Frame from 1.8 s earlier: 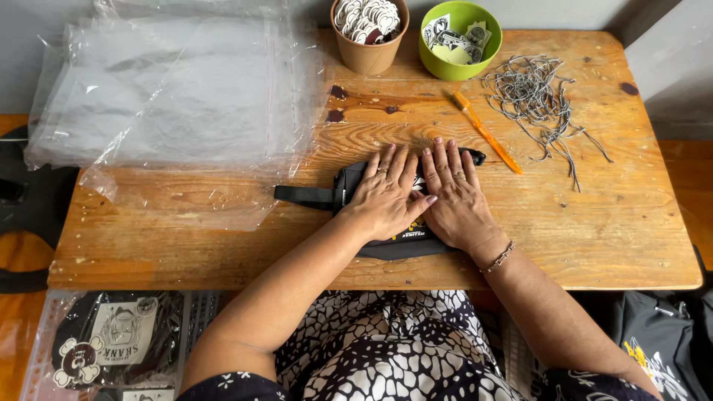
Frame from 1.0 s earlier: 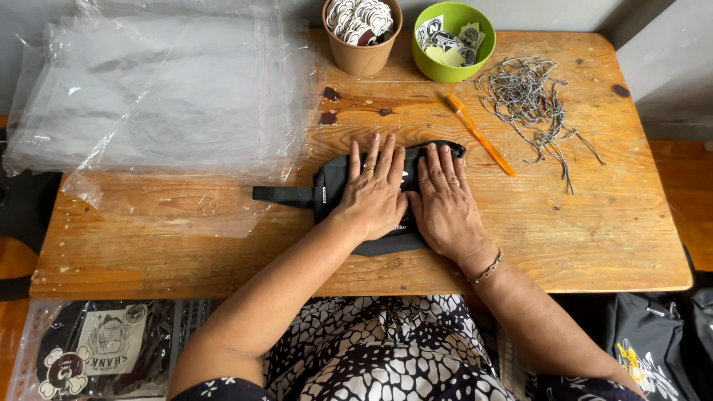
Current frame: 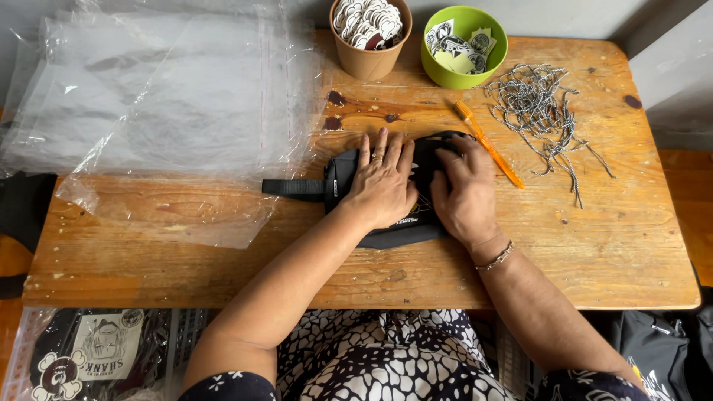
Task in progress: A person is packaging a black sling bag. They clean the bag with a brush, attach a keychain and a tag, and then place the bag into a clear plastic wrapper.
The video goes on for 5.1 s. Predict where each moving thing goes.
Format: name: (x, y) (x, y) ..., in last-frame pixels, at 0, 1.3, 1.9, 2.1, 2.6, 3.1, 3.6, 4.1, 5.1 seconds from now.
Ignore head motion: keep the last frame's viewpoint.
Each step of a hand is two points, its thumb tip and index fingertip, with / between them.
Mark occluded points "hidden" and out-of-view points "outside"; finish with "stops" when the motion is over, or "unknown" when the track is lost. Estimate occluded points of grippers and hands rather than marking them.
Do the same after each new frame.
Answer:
black sling bag with yellow and white print: (403, 196) (394, 200) (394, 203) (393, 203) (391, 203) (390, 204) (389, 203) (392, 203) (396, 205)
left hand: (412, 186)/(410, 144) (433, 144)/(438, 143) (428, 145)/(429, 144) (420, 139)/(422, 143) (419, 146)/(420, 144) (421, 151)/(420, 142) (412, 141)/(416, 135) (413, 142)/(420, 136) (374, 35)/(367, 34)
right hand: (438, 176)/(438, 150) (449, 172)/(458, 159) (448, 172)/(459, 158) (447, 172)/(459, 158) (444, 171)/(448, 148) (444, 172)/(448, 146) (443, 174)/(449, 148) (439, 177)/(447, 150) (421, 105)/(422, 95)

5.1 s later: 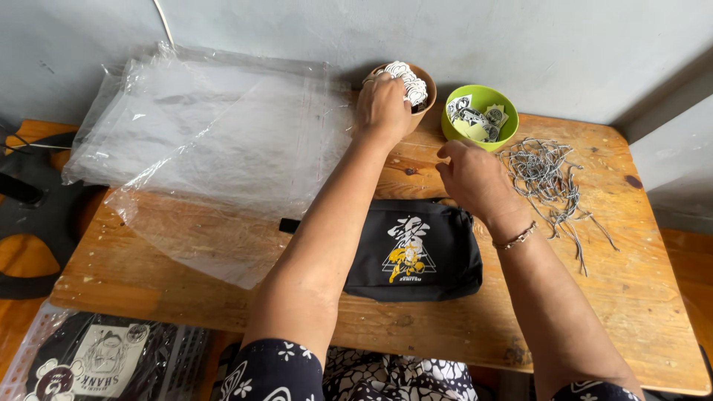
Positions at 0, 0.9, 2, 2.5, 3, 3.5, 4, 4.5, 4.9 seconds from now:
maroon and white skull-and-crossbones tag: hidden (414, 90) (435, 177) (437, 177) (418, 199) (409, 198) (411, 200) (418, 203) (419, 202)
black and white braided string: hidden hidden hidden hidden hidden hidden hidden (462, 195) (543, 174)
left hand: (405, 102)/(399, 100) (388, 94)/(394, 96) (430, 155)/(432, 156) (439, 183)/(436, 178) (420, 159)/(412, 157) (422, 175)/(421, 163) (423, 181)/(419, 173) stops
right hand: (442, 164)/(442, 155) (417, 91)/(408, 68) (461, 170)/(461, 178) (453, 175)/(455, 180) (434, 212)/(440, 178) (469, 174)/(468, 178) (504, 184)/(508, 184) (461, 188)/(456, 190) (557, 166)/(553, 159)

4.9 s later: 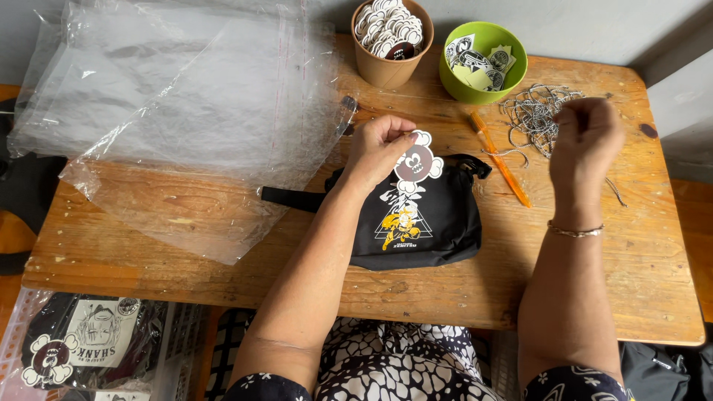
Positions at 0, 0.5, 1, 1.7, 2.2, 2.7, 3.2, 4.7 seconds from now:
maroon and white skull-and-crossbones tag: (413, 163) (421, 188) (420, 196) (407, 153) (430, 195) (423, 156) (430, 145) (440, 143)
black and white braided string: (551, 125) (435, 162) (436, 173) (387, 107) (439, 140) (454, 177) (449, 180) (456, 177)
left hand: (416, 137)/(416, 129) (430, 155)/(435, 161) (440, 176)/(439, 173) (408, 131)/(405, 132) (444, 166)/(431, 165) (425, 142)/(425, 124) (416, 130)/(412, 119) (435, 150)/(437, 136)
right hand: (568, 116)/(563, 108) (433, 166)/(430, 156) (433, 183)/(448, 162) (453, 200)/(451, 199) (428, 141)/(427, 143) (459, 140)/(457, 146) (449, 142)/(449, 147) (450, 145)/(455, 151)

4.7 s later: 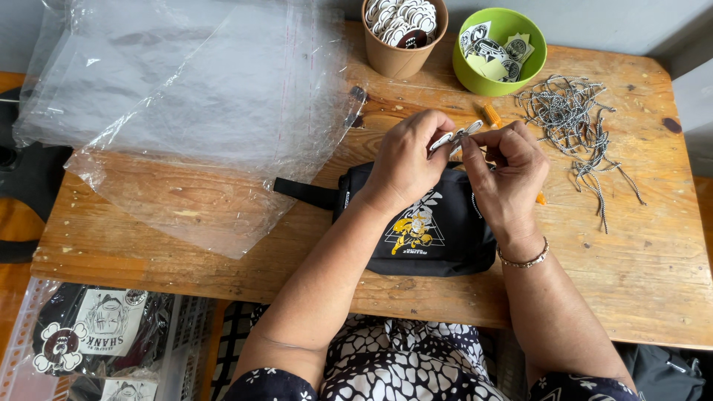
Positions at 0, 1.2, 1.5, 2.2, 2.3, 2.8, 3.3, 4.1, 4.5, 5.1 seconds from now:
maroon and white skull-and-crossbones tag: (455, 137) (453, 151) (453, 171) (450, 179) (448, 184) (430, 179) (440, 196) (444, 202) (466, 221) (516, 275)
black and white braided string: (470, 173) (469, 182) (466, 180) (466, 195) (463, 197) (491, 147) (493, 150) (475, 149) (486, 179) (532, 216)
left hand: (449, 144)/(451, 129) (465, 154)/(460, 137) (456, 147)/(459, 152) (440, 124)/(440, 128) (447, 124)/(441, 126) (432, 126)/(423, 130) (455, 143)/(446, 143) (461, 142)/(455, 141) (461, 176)/(448, 172) (450, 175)/(464, 172)
right hand: (465, 139)/(470, 146) (461, 139)/(467, 136) (460, 154)/(467, 149) (443, 155)/(447, 147) (439, 156)/(440, 152) (534, 162)/(514, 149) (499, 157)/(488, 164) (460, 152)/(463, 156) (481, 189)/(488, 201) (521, 214)/(529, 222)

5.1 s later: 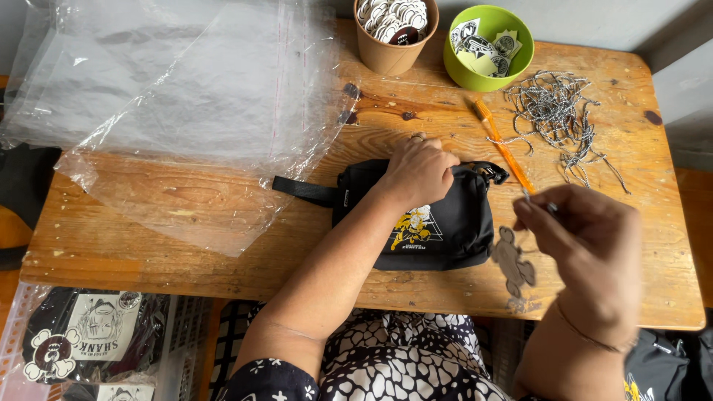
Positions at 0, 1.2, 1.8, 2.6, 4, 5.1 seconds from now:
maroon and white skull-and-crossbones tag: (513, 263) (507, 207) (504, 211) (476, 206) (471, 205) (464, 206)
black and white braided string: (527, 205) (457, 162) (432, 185) (450, 159) (447, 150) (450, 151)
left hand: (445, 169)/(458, 166) (435, 157)/(436, 162) (451, 152)/(443, 158) (443, 152)/(441, 155) (444, 152)/(446, 153) (439, 150)/(437, 156)
right hand: (516, 204)/(524, 211) (450, 158)/(448, 166) (426, 188)/(426, 198) (449, 166)/(448, 163) (450, 155)/(452, 153) (444, 154)/(446, 151)

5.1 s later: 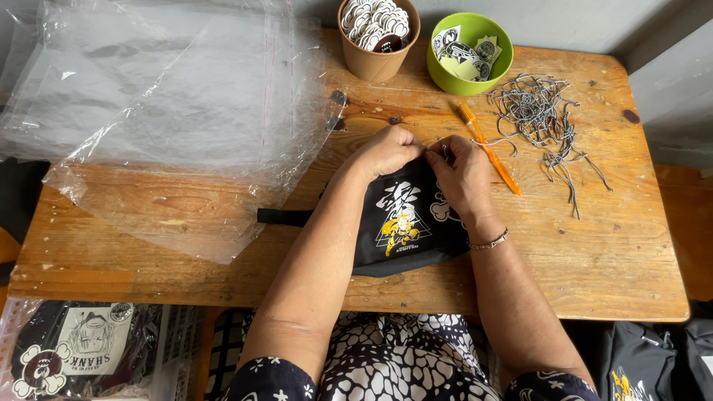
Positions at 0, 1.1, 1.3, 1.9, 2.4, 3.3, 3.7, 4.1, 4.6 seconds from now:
left hand: (424, 152)/(423, 158) (426, 152)/(421, 158) (424, 153)/(422, 158) (406, 153)/(415, 133) (419, 155)/(427, 151) (420, 157)/(422, 161) (412, 144)/(414, 150) (417, 139)/(416, 146) (430, 147)/(431, 151)

